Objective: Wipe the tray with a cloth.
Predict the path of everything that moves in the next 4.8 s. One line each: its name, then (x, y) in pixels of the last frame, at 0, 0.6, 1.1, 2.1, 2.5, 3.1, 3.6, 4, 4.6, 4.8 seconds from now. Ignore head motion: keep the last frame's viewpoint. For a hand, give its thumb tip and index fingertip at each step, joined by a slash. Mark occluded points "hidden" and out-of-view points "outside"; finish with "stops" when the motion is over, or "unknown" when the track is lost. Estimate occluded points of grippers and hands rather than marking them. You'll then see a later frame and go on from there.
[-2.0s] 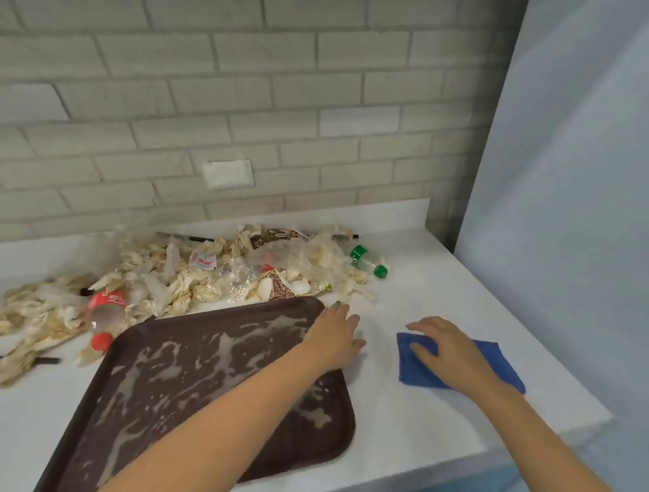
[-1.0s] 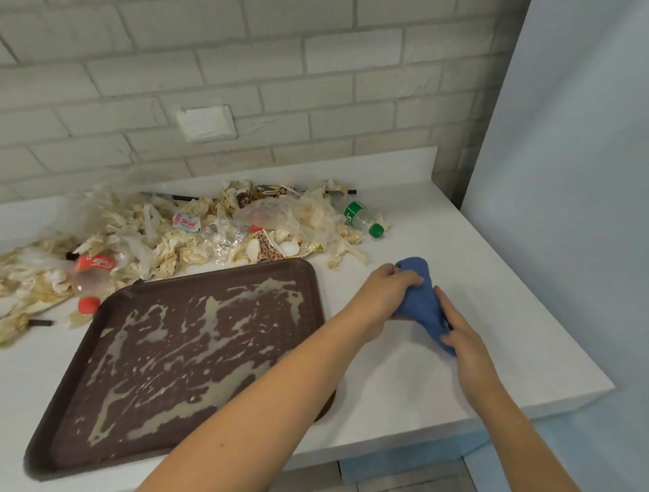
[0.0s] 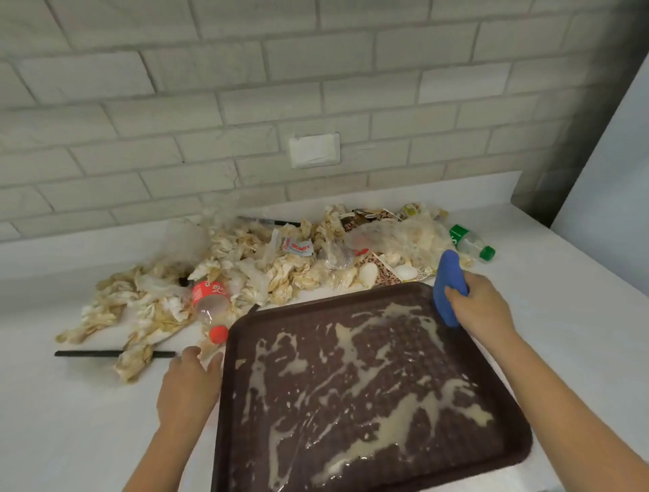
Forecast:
blue cloth: (449, 288) (414, 303) (357, 316) (252, 373) (322, 344) (412, 323) (319, 351) (254, 375) (263, 408) (287, 348)
left hand: (216, 352)/(198, 356) (224, 359)/(227, 355) (223, 360)/(229, 354) (220, 363)/(225, 364) (221, 361)/(226, 361) (220, 361)/(225, 356) (220, 360)/(230, 357) (223, 365)/(234, 376) (222, 363)/(229, 365) (221, 365)/(227, 359)
right hand: (450, 287)/(448, 293) (409, 308)/(414, 291) (338, 324)/(345, 305) (259, 390)/(243, 383) (339, 337)/(321, 333) (411, 337)/(413, 314) (306, 365)/(307, 333) (246, 396)/(233, 372) (275, 383)/(256, 388) (300, 332)/(284, 328)

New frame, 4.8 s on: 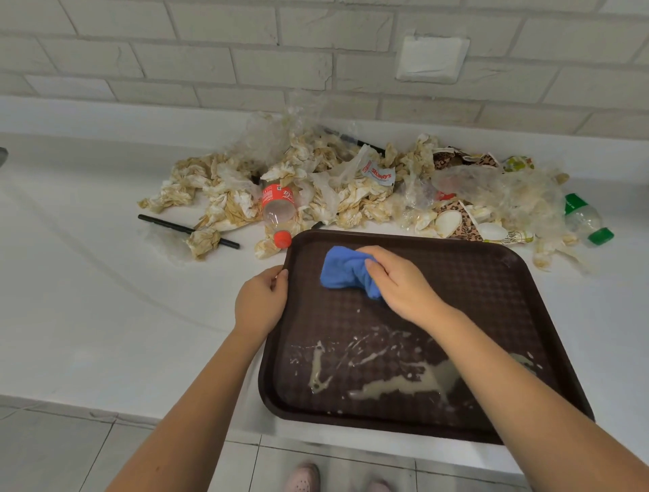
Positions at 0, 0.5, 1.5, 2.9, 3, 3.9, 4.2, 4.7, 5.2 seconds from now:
blue cloth: (351, 271) (309, 331) (363, 319) (409, 333) (382, 327) (486, 332) (361, 321) (376, 363) (513, 356)
left hand: (282, 268)/(288, 265) (281, 270)/(282, 271) (284, 270)/(283, 275) (283, 272)/(284, 273) (282, 272)/(285, 275) (282, 271)/(284, 278) (282, 271)/(284, 274) (283, 271)/(282, 281) (283, 271)/(285, 273)
right hand: (369, 259)/(352, 251) (306, 350)/(294, 336) (363, 326)/(356, 312) (386, 339)/(396, 307) (361, 336)/(365, 305) (469, 333)/(473, 310) (349, 339)/(339, 310) (394, 376)/(373, 372) (536, 357)/(522, 336)

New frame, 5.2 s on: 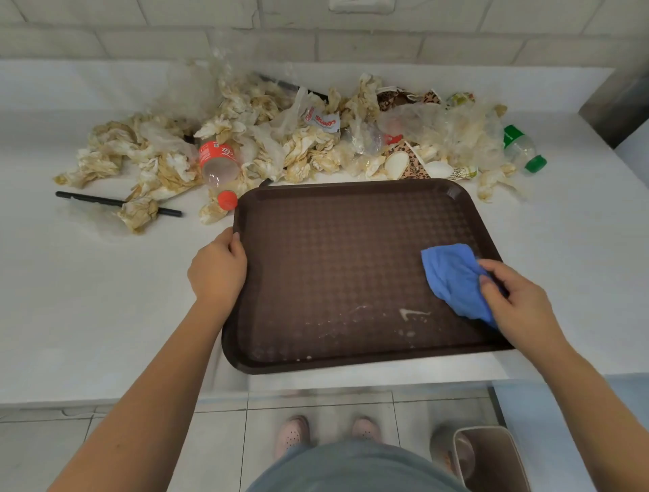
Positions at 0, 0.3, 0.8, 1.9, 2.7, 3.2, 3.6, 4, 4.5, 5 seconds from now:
blue cloth: (460, 281) (421, 297) (313, 301) (341, 306) (257, 316) (254, 263) (271, 227) (361, 214) (465, 249) (334, 246)
brown plastic tray: (367, 271) (366, 272) (369, 271) (373, 268) (378, 271) (384, 275) (386, 273) (380, 276) stops
left hand: (232, 232)/(236, 235) (232, 233)/(235, 230) (232, 233)/(235, 237) (229, 233)/(236, 239) (232, 231)/(240, 224) (235, 238)/(246, 233) (243, 238)/(243, 239) stops
right hand: (480, 279)/(467, 262) (428, 310)/(416, 285) (329, 322)/(309, 305) (341, 369)/(337, 316) (266, 349)/(259, 312) (252, 280)/(244, 240) (268, 236)/(270, 206) (362, 219)/(363, 205) (468, 260)/(468, 238) (320, 265)/(332, 238)

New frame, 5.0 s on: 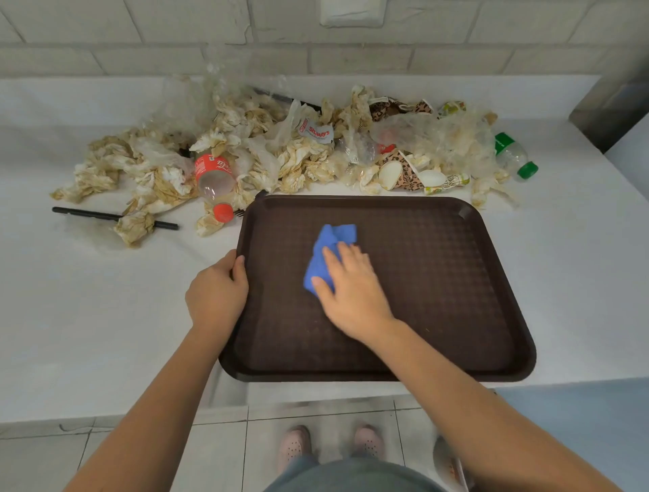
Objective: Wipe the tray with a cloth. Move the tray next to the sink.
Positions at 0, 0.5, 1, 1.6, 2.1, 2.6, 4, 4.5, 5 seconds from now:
blue cloth: (330, 257) (311, 307) (472, 295) (518, 288) outside outside hidden hidden hidden
brown plastic tray: (371, 284) (371, 283) (366, 279) (359, 288) (332, 284) (332, 284) (320, 227) (126, 208) outside
left hand: (238, 255)/(240, 252) (237, 255)/(240, 253) (241, 256)/(242, 258) (276, 246)/(268, 237) (568, 264)/(556, 257) (590, 279)/(560, 244) (113, 259)/(124, 250) outside outside
right hand: (315, 276)/(327, 248) (321, 339)/(313, 317) (469, 328)/(474, 297) (516, 268)/(495, 259) outside (637, 265)/(620, 235) (469, 230)/(466, 211) (256, 177)/(237, 162) (9, 167)/outside

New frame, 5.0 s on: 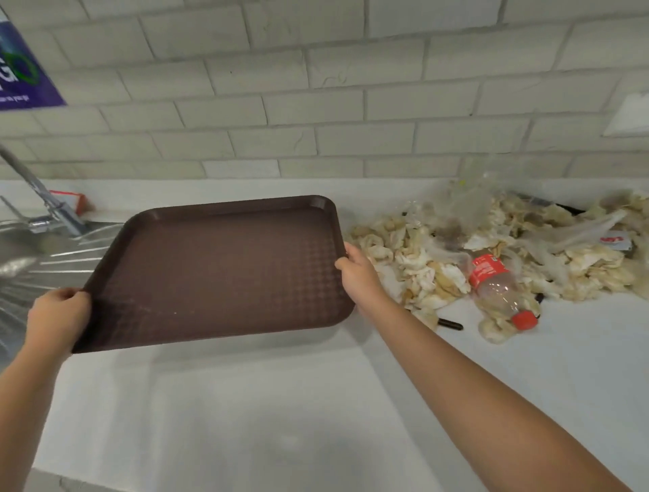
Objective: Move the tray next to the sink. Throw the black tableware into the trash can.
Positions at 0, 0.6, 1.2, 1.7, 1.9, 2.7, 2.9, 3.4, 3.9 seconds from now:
brown plastic tray: (223, 272) (254, 254) (277, 257) (283, 260) (280, 259) (293, 253) stops
black plastic straw: (411, 311) (411, 311) (411, 311) (411, 311) (411, 311) (411, 311) (411, 311) (432, 316) (479, 234)
left hand: (99, 309)/(100, 306) (151, 265)/(157, 268) (180, 259)/(185, 263) (181, 261)/(183, 269) (188, 258)/(183, 254) (479, 293)/(483, 289) (534, 287)/(540, 282) (465, 307)/(465, 298) (488, 233)/(499, 227)
right hand: (340, 260)/(328, 243) (341, 253)/(339, 235) (356, 258)/(364, 244) (367, 275)/(379, 256) (371, 276)/(375, 264) (583, 313)/(567, 294) outside/(639, 309) (626, 312)/(608, 292) (589, 189)/(574, 185)

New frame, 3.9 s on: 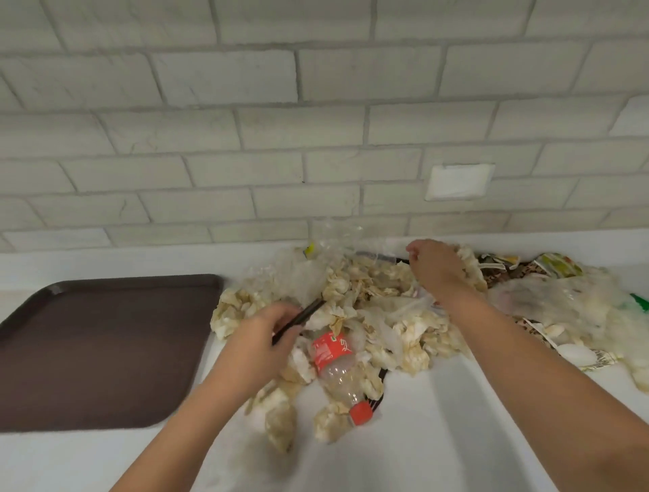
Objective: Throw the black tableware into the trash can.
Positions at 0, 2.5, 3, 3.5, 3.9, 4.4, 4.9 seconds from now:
black plastic straw: (279, 333) hidden (410, 241) (408, 263) (496, 351) (524, 409) (415, 316)
black plastic straw: (390, 259) (565, 262) (577, 250) (568, 266) (601, 262) (603, 251) (588, 258)
black plastic straw: hidden hidden (556, 263) (543, 265) (584, 253) (592, 242) (569, 256)
clear crumpled plastic bag: (568, 309) (568, 309) (568, 309) (568, 309) (603, 338) (614, 375) (616, 372)
flattened leopard-print paper cup: (537, 338) (537, 338) (537, 338) (537, 338) (561, 367) (593, 437) (596, 438)
right hand: (417, 252)/(409, 246) (562, 269)/(554, 269) (574, 252)/(565, 251) (572, 273)/(556, 256) (618, 263)/(603, 263) (620, 256)/(606, 236) (568, 271)/(597, 266)

